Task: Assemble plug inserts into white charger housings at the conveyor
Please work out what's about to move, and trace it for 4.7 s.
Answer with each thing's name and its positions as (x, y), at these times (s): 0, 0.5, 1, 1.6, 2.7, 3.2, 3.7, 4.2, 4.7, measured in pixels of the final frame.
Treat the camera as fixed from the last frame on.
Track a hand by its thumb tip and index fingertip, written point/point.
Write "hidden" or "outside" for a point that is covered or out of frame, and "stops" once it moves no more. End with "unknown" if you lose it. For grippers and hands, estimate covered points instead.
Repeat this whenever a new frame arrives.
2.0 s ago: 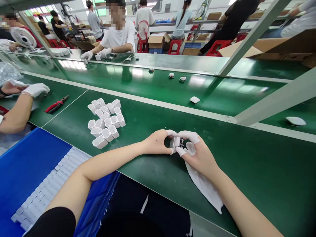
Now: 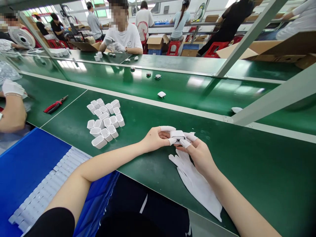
white charger housing: (177, 136) (176, 138) (178, 141) (184, 160) (188, 116) (184, 110) (180, 102) (173, 91) (173, 91)
plug insert with circuit board: (237, 110) (237, 110) (237, 110) (237, 110) (237, 110) (226, 116) (211, 123) (192, 133) (194, 140)
white charger housing: hidden hidden hidden hidden (162, 127) (145, 124) (132, 121) hidden hidden
left hand: (174, 143)/(175, 131) (176, 140)/(175, 133) (180, 147)/(182, 134) (160, 160)/(160, 157) (169, 129)/(167, 123) (165, 130)/(167, 124) (141, 123)/(145, 121) (172, 148)/(181, 141) (183, 152)/(183, 137)
right hand: (177, 139)/(177, 135) (178, 138)/(174, 137) (177, 145)/(179, 136) (192, 162)/(184, 169) (184, 118)/(187, 114) (176, 97)/(184, 89) unknown

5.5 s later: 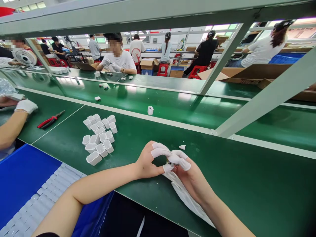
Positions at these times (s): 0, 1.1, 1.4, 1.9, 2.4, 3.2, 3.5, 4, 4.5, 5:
plug insert with circuit board: (173, 160) (166, 166) (164, 166) (163, 165) (164, 165) (162, 175) (162, 162) (162, 159) (160, 164) (162, 166)
left hand: (173, 167)/(172, 157) (175, 176)/(176, 164) (175, 179)/(177, 163) (175, 178)/(177, 162) (176, 178)/(177, 158) (175, 196)/(175, 173) (173, 176)/(172, 148) (172, 161)/(176, 156) (173, 162)/(175, 164) (171, 172)/(169, 166)
right hand: (176, 158)/(171, 157) (176, 161)/(165, 159) (177, 163)/(164, 161) (178, 163)/(164, 163) (177, 162)/(161, 163) (167, 175)/(161, 171) (177, 174)/(170, 156) (169, 164)/(168, 151) (166, 166)/(165, 156) (167, 166)/(161, 158)

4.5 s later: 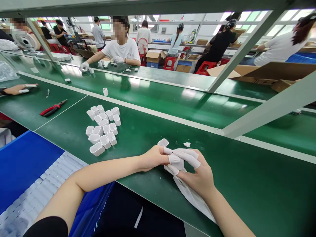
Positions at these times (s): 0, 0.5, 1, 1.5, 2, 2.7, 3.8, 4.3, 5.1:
plug insert with circuit board: (177, 162) (176, 163) (179, 156) (184, 148) (181, 147) (181, 146) (179, 160) stops
white charger housing: (163, 143) (163, 143) (166, 145) (164, 145) (167, 148) (170, 152) stops
left hand: (181, 159)/(181, 161) (176, 169)/(174, 163) (171, 139)/(173, 155) (164, 154)/(172, 138) (166, 157)/(172, 143) (168, 160)/(174, 146) (166, 161)/(173, 151) stops
right hand: (172, 163)/(174, 152) (173, 163)/(169, 154) (175, 162)/(175, 147) (187, 148)/(179, 145) (180, 148)/(181, 139) (179, 147)/(181, 138) (175, 156)/(173, 143) stops

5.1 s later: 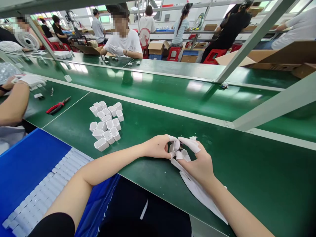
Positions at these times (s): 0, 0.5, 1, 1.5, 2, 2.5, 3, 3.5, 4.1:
plug insert with circuit board: (184, 155) (185, 154) (185, 155) (185, 154) (184, 154) (187, 146) (186, 150) (183, 149) hidden
white charger housing: (175, 146) (177, 146) (175, 146) (175, 146) (175, 146) (183, 142) (182, 145) (179, 145) (184, 155)
left hand: (170, 156)/(179, 145) (170, 157)/(179, 146) (170, 156)/(178, 147) (170, 156)/(179, 144) (171, 157)/(180, 143) (181, 154)/(182, 133) (179, 154)/(182, 138) (178, 150)/(182, 139) (180, 161)/(184, 148)
right hand: (182, 151)/(181, 139) (184, 152)/(181, 139) (182, 152)/(179, 139) (181, 152)/(179, 140) (180, 152)/(178, 139) (182, 146)/(184, 136) (181, 148)/(183, 139) (182, 146)/(180, 140) (182, 160)/(188, 141)

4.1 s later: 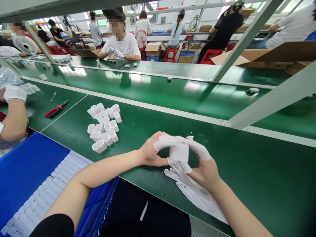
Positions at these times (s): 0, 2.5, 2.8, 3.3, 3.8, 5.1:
white charger housing: (179, 154) hidden (164, 120) (171, 132) (175, 136) hidden
left hand: (175, 160)/(179, 147) (163, 126)/(164, 121) (162, 121)/(161, 115) (169, 132)/(171, 128) (167, 134)/(173, 136) unknown

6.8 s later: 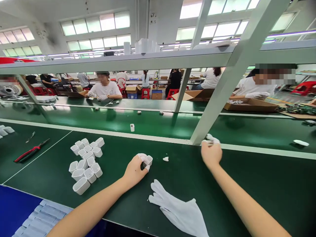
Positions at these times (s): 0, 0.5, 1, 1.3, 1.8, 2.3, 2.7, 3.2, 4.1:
plug insert with circuit board: (209, 141) (197, 144) (177, 148) (158, 153) (154, 163) (149, 161) (149, 161) (147, 163) (146, 166)
left hand: (147, 166)/(148, 165) (149, 171)/(152, 155) (148, 165)/(148, 152) (149, 170)/(149, 154) (151, 179)/(156, 160) (154, 172)/(153, 158) (153, 169)/(154, 158) (154, 170)/(154, 161) (159, 179)/(160, 169)

